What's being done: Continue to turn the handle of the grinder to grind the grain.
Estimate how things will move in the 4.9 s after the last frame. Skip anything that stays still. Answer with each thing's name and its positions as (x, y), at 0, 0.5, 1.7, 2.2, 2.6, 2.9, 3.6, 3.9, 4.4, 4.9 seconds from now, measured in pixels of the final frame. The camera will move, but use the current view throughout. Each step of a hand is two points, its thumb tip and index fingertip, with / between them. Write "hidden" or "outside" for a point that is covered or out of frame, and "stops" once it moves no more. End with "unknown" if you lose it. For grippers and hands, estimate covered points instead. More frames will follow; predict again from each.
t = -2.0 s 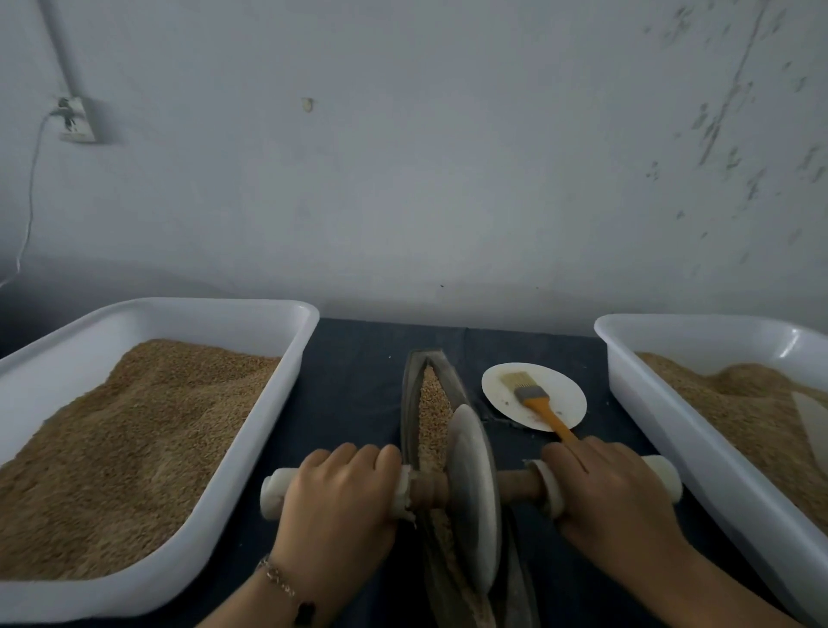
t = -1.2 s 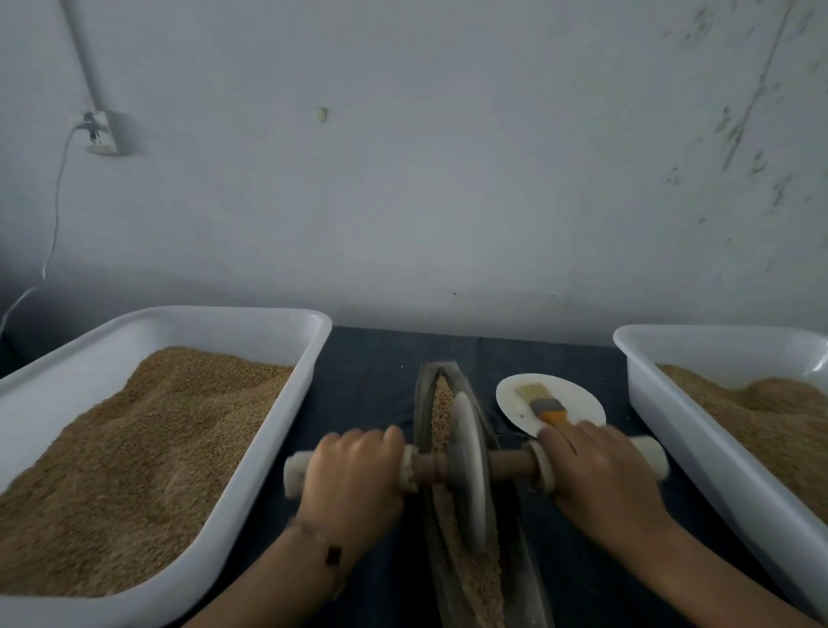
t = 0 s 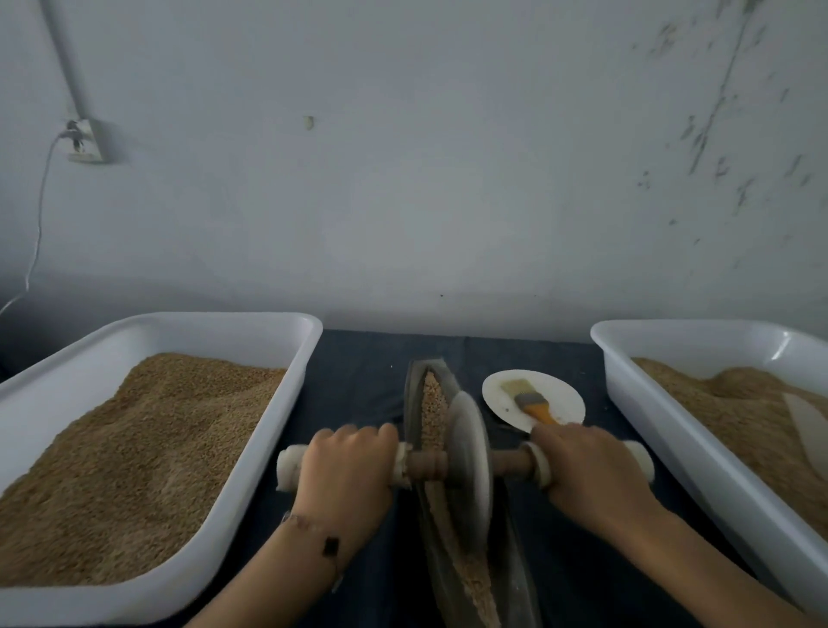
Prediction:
metal grinding wheel with wooden axle handles: (467, 467) (453, 432) (449, 404) (472, 484) (453, 452) (434, 405) (460, 468) (433, 409) (482, 505) (446, 419)
left hand: (399, 451)/(395, 447) (389, 429)/(382, 428) (392, 396)/(383, 398) (380, 501)/(377, 489) (381, 454)/(370, 456) (372, 416)/(362, 421) (380, 484)/(370, 475) (377, 414)/(364, 417) (357, 549)/(362, 515) (376, 419)/(365, 421)
right hand: (536, 468)/(535, 461) (514, 429)/(516, 419) (511, 400)/(512, 396) (573, 507)/(563, 483) (541, 456)/(542, 437) (514, 397)/(514, 386) (552, 478)/(550, 457) (515, 411)/(513, 394) (597, 542)/(583, 506) (522, 410)/(524, 402)

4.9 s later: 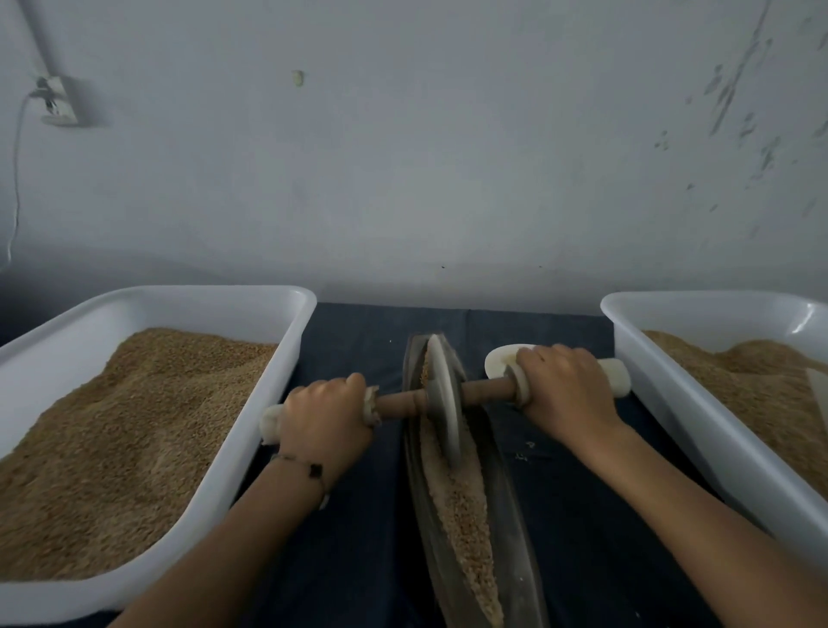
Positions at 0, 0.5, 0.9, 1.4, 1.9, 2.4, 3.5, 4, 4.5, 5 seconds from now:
metal grinding wheel with wooden axle handles: (445, 398) (458, 441) (466, 474) (448, 391) (475, 485) (440, 406) (444, 378) (471, 475) (443, 407) (457, 413)
left hand: (372, 399)/(359, 401) (380, 441)/(366, 435) (354, 522)/(349, 497) (371, 386)/(360, 385) (377, 467)/(356, 467) (379, 406)/(368, 410) (378, 373)/(368, 374) (371, 476)/(355, 477) (370, 410)/(355, 413) (373, 403)/(363, 401)
right hand: (525, 388)/(527, 379) (558, 454)/(549, 429) (591, 494)/(578, 466) (525, 385)/(526, 378) (570, 481)/(568, 466) (487, 391)/(482, 382) (491, 372)/(493, 365) (560, 488)/(548, 467) (522, 409)/(515, 393) (516, 419)/(516, 407)

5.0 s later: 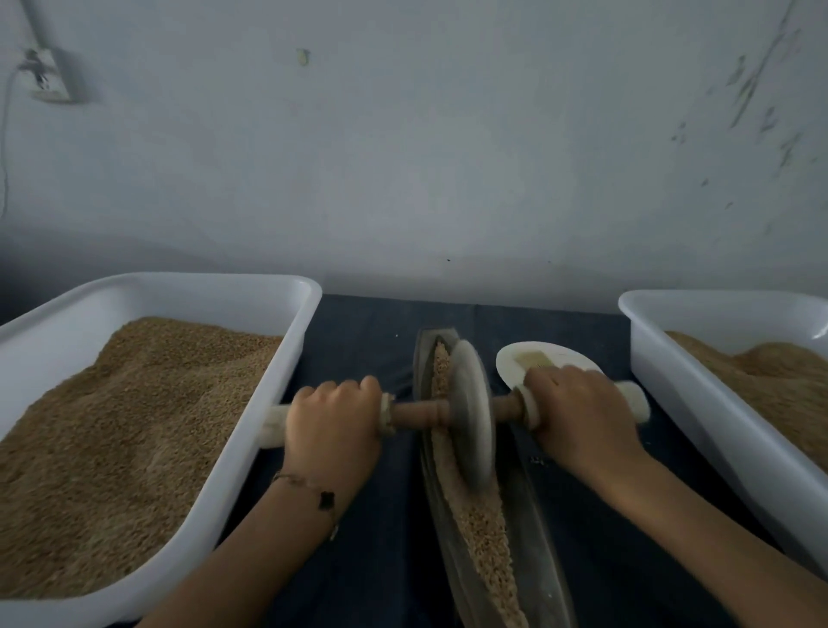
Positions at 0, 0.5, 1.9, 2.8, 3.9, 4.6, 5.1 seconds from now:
metal grinding wheel with wooden axle handles: (471, 413) (484, 441) (461, 378) (473, 444) (479, 456) (479, 449) (475, 443)
left hand: (383, 401)/(373, 399) (384, 417)/(374, 414) (373, 375)/(365, 372) (397, 432)/(387, 429) (420, 445)/(405, 450) (412, 432)/(405, 427) (397, 431)/(386, 432)
right hand: (532, 420)/(534, 408) (555, 448)/(550, 437) (540, 373)/(537, 367) (561, 440)/(558, 427) (556, 464)/(552, 445) (579, 471)/(573, 442) (577, 455)/(569, 428)

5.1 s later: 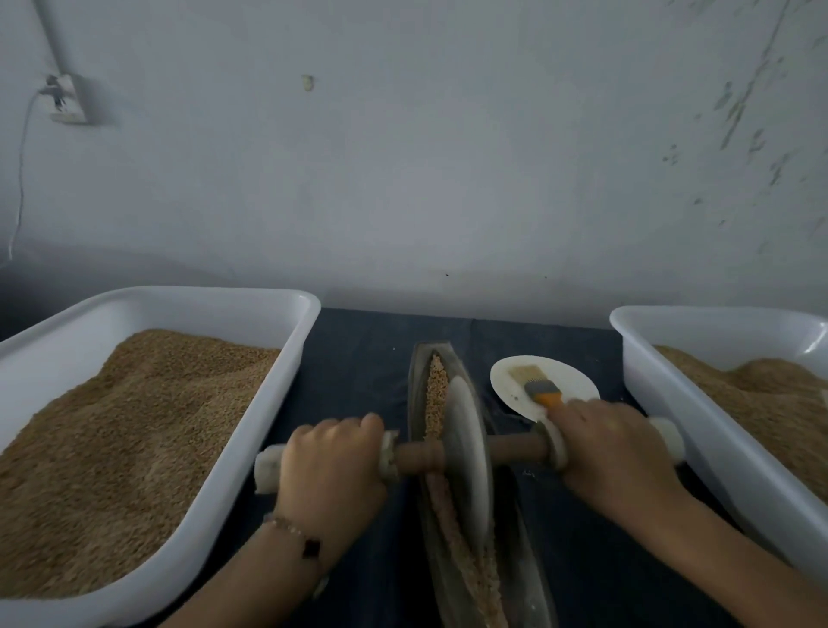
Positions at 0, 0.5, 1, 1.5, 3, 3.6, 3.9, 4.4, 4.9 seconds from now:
metal grinding wheel with wooden axle handles: (467, 456) (452, 405) (488, 507) (450, 390) (455, 466) (450, 429) (462, 397) (455, 431) (464, 483)
left hand: (390, 443)/(380, 444) (390, 402)/(377, 397) (354, 560)/(363, 527) (385, 390)/(370, 384) (377, 462)/(363, 466) (387, 426)/(374, 429) (401, 382)/(385, 385) (391, 438)/(378, 440) (391, 479)/(372, 485)
right hand: (567, 469)/(559, 442) (544, 407)/(540, 397) (610, 528)/(599, 502) (538, 398)/(536, 384) (601, 464)/(576, 437) (542, 422)/(532, 402) (526, 407)/(534, 404) (543, 430)/(540, 416) (551, 478)/(538, 456)

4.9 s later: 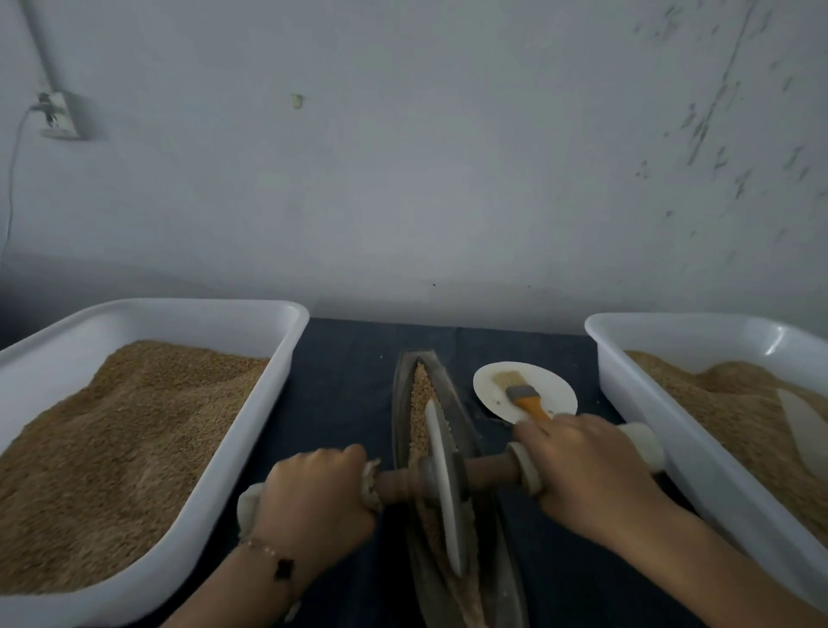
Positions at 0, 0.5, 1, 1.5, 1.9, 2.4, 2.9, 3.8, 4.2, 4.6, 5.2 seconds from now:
metal grinding wheel with wooden axle handles: (445, 482) (431, 391) (474, 521) (434, 393) (443, 459) (440, 447) (442, 413) (425, 387) (446, 454) (462, 477) (431, 416)
left hand: (376, 480)/(357, 485) (381, 386)/(367, 390) (359, 532)/(355, 532) (381, 383)/(368, 389) (376, 459)/(363, 464) (376, 449)/(361, 450) (378, 407)/(365, 407) (378, 385)/(367, 389) (382, 448)/(372, 449) (406, 483)/(395, 475) (384, 414)/(379, 420)
right hand: (527, 476)/(514, 455) (484, 388)/(489, 380) (592, 568)/(569, 523) (506, 387)/(501, 381) (541, 472)/(530, 446) (538, 454)/(530, 430) (519, 416)/(520, 402) (511, 379)/(506, 369) (555, 467)/(543, 441) (517, 480)/(516, 463) (498, 407)/(496, 408)

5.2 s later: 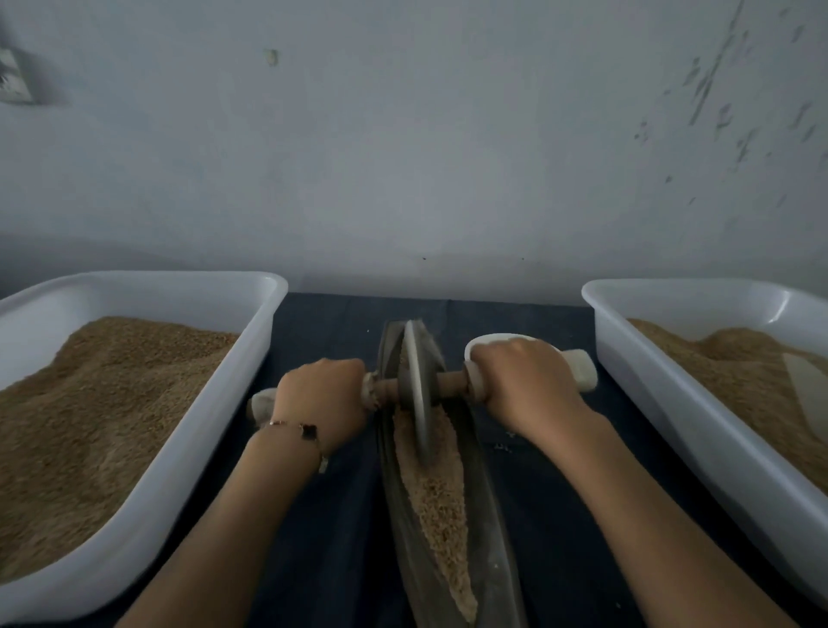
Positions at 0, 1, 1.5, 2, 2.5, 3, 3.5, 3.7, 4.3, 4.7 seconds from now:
metal grinding wheel with wooden axle handles: (418, 388) (418, 390) (435, 423) (428, 416) (436, 420) (418, 384) (437, 446) (428, 388) (451, 471) (432, 408)
left hand: (367, 388)/(361, 394) (345, 399)/(336, 406) (357, 414)/(342, 414) (346, 414)/(330, 422) (353, 409)/(338, 411) (340, 394)/(329, 393) (342, 441)/(324, 445) (353, 386)/(339, 397) (345, 486)/(333, 471) (354, 403)/(340, 405)
right hand: (489, 378)/(486, 378) (484, 387)/(482, 373) (508, 421)/(507, 411) (505, 409)/(498, 399) (507, 420)/(503, 401) (495, 371)/(491, 358) (550, 459)/(540, 435) (508, 384)/(507, 375) (576, 482)/(562, 464) (516, 405)/(512, 385)

